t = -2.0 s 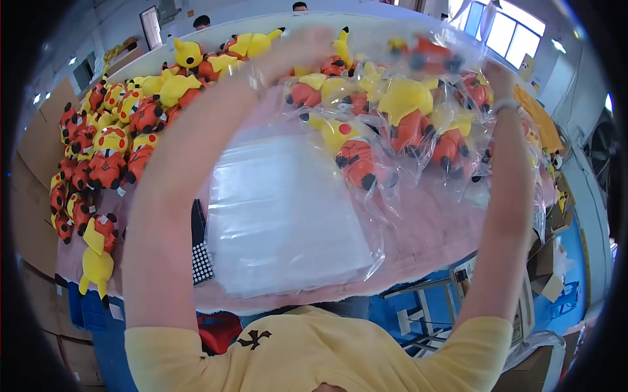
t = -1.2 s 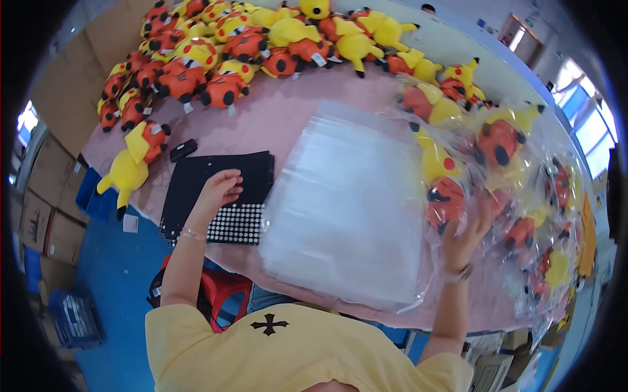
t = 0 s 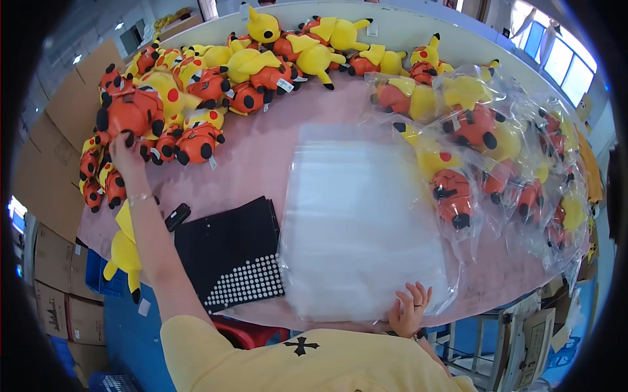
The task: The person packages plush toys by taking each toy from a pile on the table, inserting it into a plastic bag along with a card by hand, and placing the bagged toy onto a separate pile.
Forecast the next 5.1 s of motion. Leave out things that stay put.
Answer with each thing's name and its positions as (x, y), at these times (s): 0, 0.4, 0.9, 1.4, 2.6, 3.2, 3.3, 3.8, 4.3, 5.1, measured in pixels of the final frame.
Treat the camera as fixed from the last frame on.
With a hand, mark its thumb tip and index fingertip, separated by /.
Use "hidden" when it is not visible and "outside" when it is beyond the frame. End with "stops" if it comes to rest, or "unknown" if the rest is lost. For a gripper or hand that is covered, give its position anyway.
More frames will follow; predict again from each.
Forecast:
yellow and red Pikachu plush: (142, 108) (356, 292) (405, 330) (377, 331) (374, 316) stops
clear plastic bag: hidden hidden hidden hidden (373, 236) (375, 244) (376, 242) (371, 247) (384, 264) (379, 300)
left hand: (126, 136)/(124, 136) (263, 270)/(276, 261) (376, 341)/(390, 341) (336, 320)/(338, 310) (347, 279)/(348, 273) (343, 275)/(342, 268) (342, 271)/(341, 263) (330, 251)/(336, 244) (319, 250)/(332, 243) (344, 350)/(349, 353)
right hand: (398, 304)/(398, 294) (414, 302)/(448, 244) (417, 344)/(449, 293) (388, 349)/(416, 314) (398, 284)/(397, 274) (407, 278)/(408, 269) (405, 280)/(404, 271) (419, 263)/(421, 260) (447, 244)/(447, 236) (418, 331)/(422, 329)

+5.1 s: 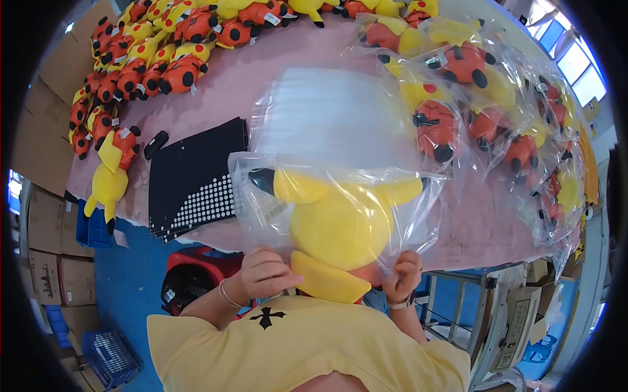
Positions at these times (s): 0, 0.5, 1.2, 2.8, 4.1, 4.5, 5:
yellow and red Pikachu plush: (339, 240) (339, 240) (340, 240) (545, 27) (493, 58) stops
clear plastic bag: (339, 211) (341, 209) (340, 221) (543, 25) (493, 58) stops
yellow and red Pikachu plush: (185, 69) (185, 69) (185, 69) hidden (183, 54) (161, 56) (271, 132)
left hand: (293, 272)/(298, 275) (279, 222)/(280, 225) (277, 305)/(276, 302) outside (193, 72)/(181, 66) (133, 58)/(129, 54) (179, 207)/(185, 192)
right hand: (390, 267)/(394, 265) (386, 271)/(391, 256) (370, 302)/(372, 300) unknown

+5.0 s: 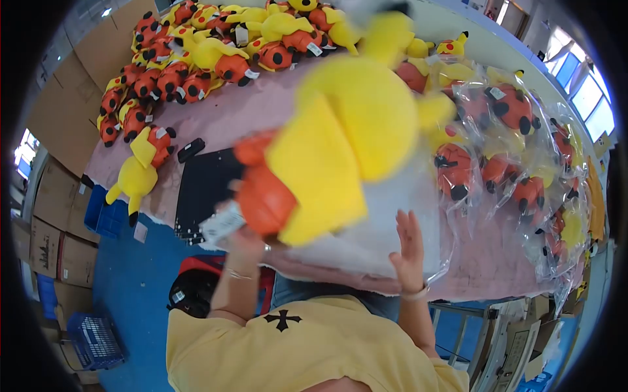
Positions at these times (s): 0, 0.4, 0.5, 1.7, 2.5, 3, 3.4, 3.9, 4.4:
yellow and red Pikachu plush: (319, 152) (403, 232) (413, 232) (398, 245) (357, 256) stops
clear plastic bag: hidden hidden hidden hidden (376, 181) (378, 179) (374, 181) (361, 185) (364, 185)
left hand: (224, 205)/(233, 192) (317, 249)/(328, 235) (317, 258)/(329, 240) (333, 276)/(344, 267) (322, 266)/(329, 255) (333, 228)/(336, 223) (333, 228)/(339, 222) (338, 220)/(341, 213) (335, 212)/(339, 207)
right hand: (390, 249)/(403, 219) (426, 246)/(423, 226) (425, 245)/(421, 226) (425, 253)/(417, 239) (383, 273)/(382, 252) (402, 244)/(404, 229) (394, 244)/(392, 234) (394, 240)/(394, 231) (395, 233)/(396, 222)

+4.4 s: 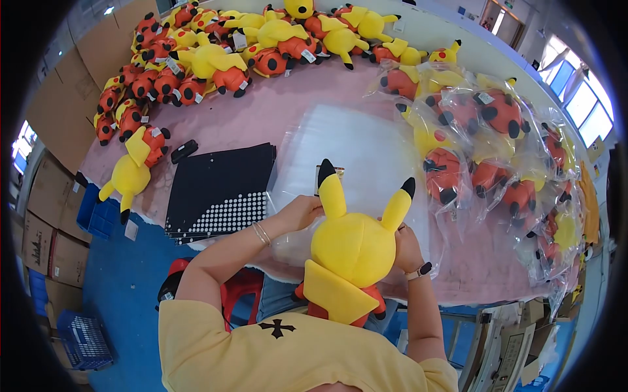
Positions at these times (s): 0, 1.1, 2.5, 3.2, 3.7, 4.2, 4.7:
clear plastic bag: (351, 188) (353, 188) (357, 194) (368, 199) (365, 196) (361, 201) (361, 204)
left hand: (322, 215)/(327, 210) (314, 217)/(316, 210) (316, 157)/(329, 152) (314, 190)/(329, 185) (310, 190)/(307, 180) (297, 171)/(292, 163) (294, 158)/(298, 150)
right hand: (383, 237)/(384, 225) (388, 232)/(393, 221) (419, 182)/(418, 176) (425, 204)/(426, 200) (400, 237)/(401, 234) (413, 224)/(418, 222) (405, 238)/(410, 238)

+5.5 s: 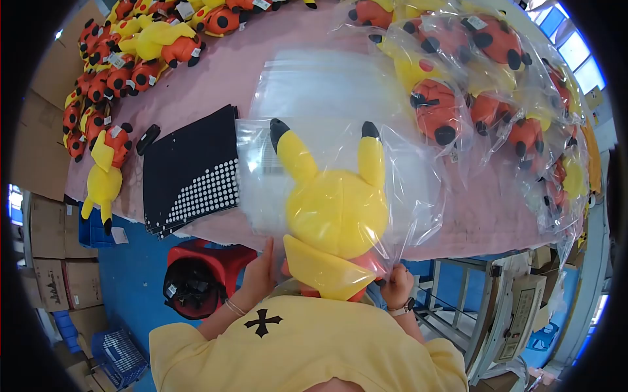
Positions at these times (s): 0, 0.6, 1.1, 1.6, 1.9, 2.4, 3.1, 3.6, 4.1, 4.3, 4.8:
yellow and red Pikachu plush: (336, 230) (337, 196) (323, 183) hidden (535, 49) (525, 40) stops
clear plastic bag: (339, 201) (340, 175) (341, 126) hidden (539, 54) (529, 43) stops
yellow and red Pikachu plush: (166, 42) (166, 42) (166, 42) (166, 42) (166, 42) (166, 42) (167, 35) (171, 41) (339, 237) (339, 260) (338, 251)
left hand: (270, 265)/(267, 240) (190, 164)/(202, 124) unknown
right hand: (383, 274)/(389, 277) (457, 221)/(477, 234) unknown

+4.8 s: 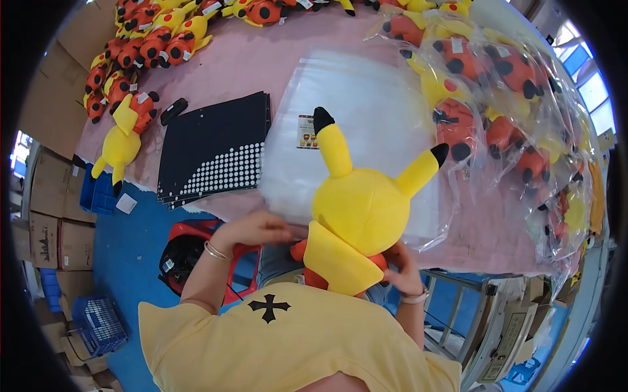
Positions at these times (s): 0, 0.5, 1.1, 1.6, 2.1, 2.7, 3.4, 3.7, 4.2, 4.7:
yellow and red Pikachu plush: (353, 230) (354, 217) stops
clear plastic bag: (353, 142) (355, 132) (352, 131) (353, 129) (355, 130) (365, 132) (372, 143) (371, 146) (364, 152) (365, 155)
left hand: (285, 238)/(287, 237) (307, 158)/(308, 154) (306, 141)/(313, 137) (310, 136)/(320, 124) (315, 115)/(325, 111) (321, 107)/(332, 101) (295, 130)/(304, 124) (291, 139)/(294, 139) (304, 187)/(305, 188) (303, 182)/(304, 181)
right hand: (379, 276)/(383, 238) (393, 181)/(393, 167) (397, 176)/(399, 168) (392, 177)/(391, 170) (405, 167)/(404, 162) (445, 145)/(442, 133) (441, 159)/(439, 155) (429, 176)/(431, 172) (425, 182)/(445, 163) (434, 199)/(446, 177)

